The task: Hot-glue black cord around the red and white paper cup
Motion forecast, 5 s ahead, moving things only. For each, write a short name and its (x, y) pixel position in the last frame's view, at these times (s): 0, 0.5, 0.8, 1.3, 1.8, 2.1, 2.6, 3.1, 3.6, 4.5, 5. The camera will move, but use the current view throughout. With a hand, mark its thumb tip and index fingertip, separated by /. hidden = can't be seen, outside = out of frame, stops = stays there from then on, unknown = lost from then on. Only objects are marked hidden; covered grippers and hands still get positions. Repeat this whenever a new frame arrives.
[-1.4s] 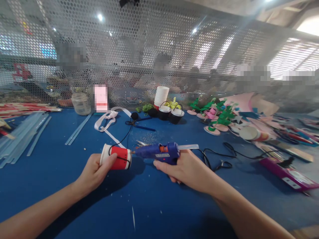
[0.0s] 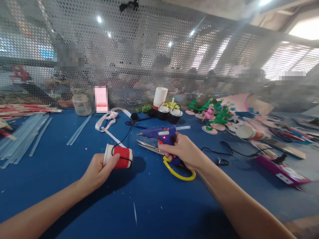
black cord: (122, 141) (122, 140) (122, 142) (127, 143) (135, 145) (136, 145) (136, 147) (135, 147) (134, 147) (134, 147) (132, 146)
left hand: (119, 157)/(117, 172) (119, 156)/(111, 171) (120, 158)/(113, 172) (121, 156)/(116, 173) (119, 153)/(117, 171) (119, 154)/(118, 173) (117, 155)/(114, 174) (117, 155)/(114, 173) (116, 155)/(114, 174) (116, 152)/(118, 165) (118, 148)/(122, 152)
right hand: (157, 145)/(162, 144) (159, 132)/(163, 139) (134, 145)/(138, 144) (127, 155)/(128, 157) (132, 143)/(130, 139) (134, 143)/(133, 140) (134, 145)/(132, 142) (132, 148)/(130, 146) (132, 150)/(130, 148) (134, 150)/(130, 149) (131, 152)/(131, 157)

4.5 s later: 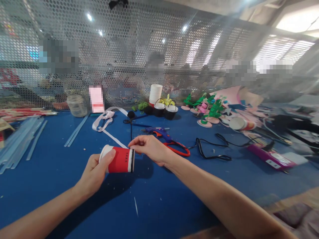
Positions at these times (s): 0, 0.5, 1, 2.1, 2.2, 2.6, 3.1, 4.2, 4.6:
red and white paper cup: (118, 159) (114, 153) (114, 154) (115, 155) (114, 155) (113, 154) (114, 149) (125, 163) (120, 153)
black cord: (132, 145) (129, 144) (130, 144) (130, 144) (130, 143) (129, 143) (130, 136) (127, 144) (121, 138)
left hand: (115, 150)/(117, 163) (116, 146)/(121, 150) (116, 148)/(120, 154) (115, 146)/(119, 155) (115, 144)/(117, 153) (115, 145)/(119, 153) (114, 140)/(117, 150) (130, 158)/(130, 166) (123, 144)/(128, 149)
right hand: (132, 147)/(128, 146) (129, 149)/(129, 154) (130, 150)/(130, 155) (130, 150)/(130, 155) (129, 151)/(129, 155) (129, 151)/(129, 155) (129, 147)/(131, 150) (136, 152)/(124, 148) (158, 128)/(154, 128)

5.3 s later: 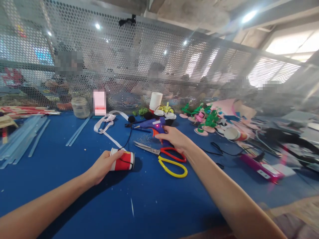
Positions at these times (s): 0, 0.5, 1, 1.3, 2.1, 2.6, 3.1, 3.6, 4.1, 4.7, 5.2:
blue hot glue gun: (154, 125) (151, 148) (151, 152) (151, 153) (151, 154) (151, 153) (151, 151) (151, 149) (152, 150) (152, 154) (151, 149)
left hand: (127, 151)/(129, 158) (122, 147)/(125, 154) (122, 147)/(123, 154) (123, 147)/(124, 154) (123, 147)/(125, 154) (123, 148)/(125, 156) stops
right hand: (155, 137)/(156, 135) (149, 158)/(152, 162) (150, 161)/(157, 168) (150, 161)/(157, 168) (151, 162)/(157, 168) (151, 162)/(157, 168) (150, 159)/(157, 165) (151, 158)/(157, 164) (150, 158)/(157, 164) (153, 162)/(160, 169) (150, 157)/(158, 164)

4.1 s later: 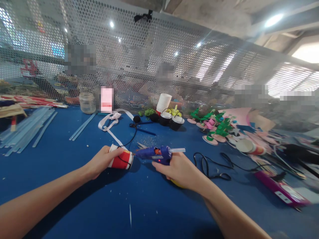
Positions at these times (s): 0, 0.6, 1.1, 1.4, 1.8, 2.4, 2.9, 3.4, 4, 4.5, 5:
red and white paper cup: (121, 158) (121, 159) (121, 158) (121, 158) (121, 158) (121, 158) (121, 158) (122, 158) (120, 149) (117, 145) (121, 151)
blue hot glue gun: (157, 153) (158, 158) (156, 152) (154, 151) (158, 156) (157, 161) (157, 152) (159, 147) (163, 134) (164, 132) (167, 142)
black cord: (130, 143) (129, 143) (130, 143) (130, 142) (128, 143) (129, 143) (128, 143) (128, 142) (123, 136) (121, 133) (125, 137)
left hand: (126, 148)/(129, 156) (126, 148)/(129, 157) (126, 149)/(129, 157) (126, 149)/(128, 157) (127, 148)/(129, 158) (126, 148)/(130, 155) (126, 148)/(128, 157) (127, 148)/(127, 159) (123, 146)/(125, 157) (119, 142)/(115, 157) (123, 150)/(120, 162)
right hand: (154, 162)/(161, 170) (157, 167)/(164, 175) (154, 161)/(162, 170) (153, 159)/(160, 168) (157, 165)/(165, 174) (158, 169)/(165, 178) (155, 161)/(165, 172) (154, 156)/(160, 161) (159, 140)/(161, 147) (159, 136)/(162, 145) (146, 134)/(152, 141)

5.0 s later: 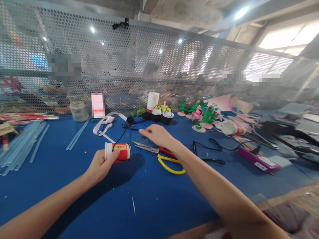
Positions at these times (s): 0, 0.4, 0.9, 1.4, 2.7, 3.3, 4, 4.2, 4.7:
red and white paper cup: (118, 152) (119, 156) (118, 154) (119, 155) (118, 155) (117, 154) (116, 153) (118, 151) (124, 155)
black cord: (120, 139) (119, 143) (123, 143) (132, 143) (133, 143) (132, 143) (131, 141) (130, 140) (134, 142)
left hand: (120, 151)/(118, 162) (122, 157)/(118, 168) (123, 158)/(113, 169) (122, 146)/(123, 158) (121, 151)/(119, 163) (119, 150)/(114, 165) (119, 148)/(118, 160) (120, 152)/(118, 164) (128, 161)/(132, 157)
right hand: (139, 133)/(146, 139) (115, 150)/(117, 151) (122, 155)/(121, 157) (131, 134)/(133, 134) (129, 137)/(127, 135) (127, 141)/(125, 139) (130, 144)/(126, 143) (132, 134)/(133, 140) (135, 143)/(139, 150)

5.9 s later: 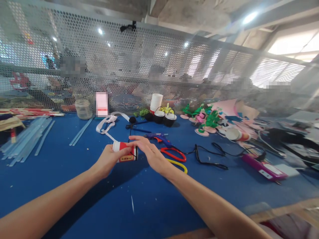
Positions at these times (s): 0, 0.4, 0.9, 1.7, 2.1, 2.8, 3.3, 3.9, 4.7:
red and white paper cup: (125, 151) (122, 149) (120, 144) stops
blue hot glue gun: (159, 138) (156, 137) (153, 126) (154, 146) (154, 148) (153, 148) (154, 146) (154, 146) (151, 151)
black cord: (129, 141) (126, 137) stops
left hand: (132, 148)/(132, 149) (129, 144)/(129, 147) (128, 140)/(127, 143) (126, 141)/(127, 143) (125, 140)/(126, 144) (126, 142)/(126, 145) (128, 146)/(126, 150) (128, 145)/(127, 149) (126, 142)/(126, 145)
right hand: (138, 140)/(127, 144) (159, 139)/(159, 138) (157, 136)/(157, 132) (147, 153)/(153, 155) (147, 156)/(154, 158) (147, 155)/(152, 157) (147, 152)/(152, 154) (147, 154)/(153, 156) (147, 157)/(154, 161)

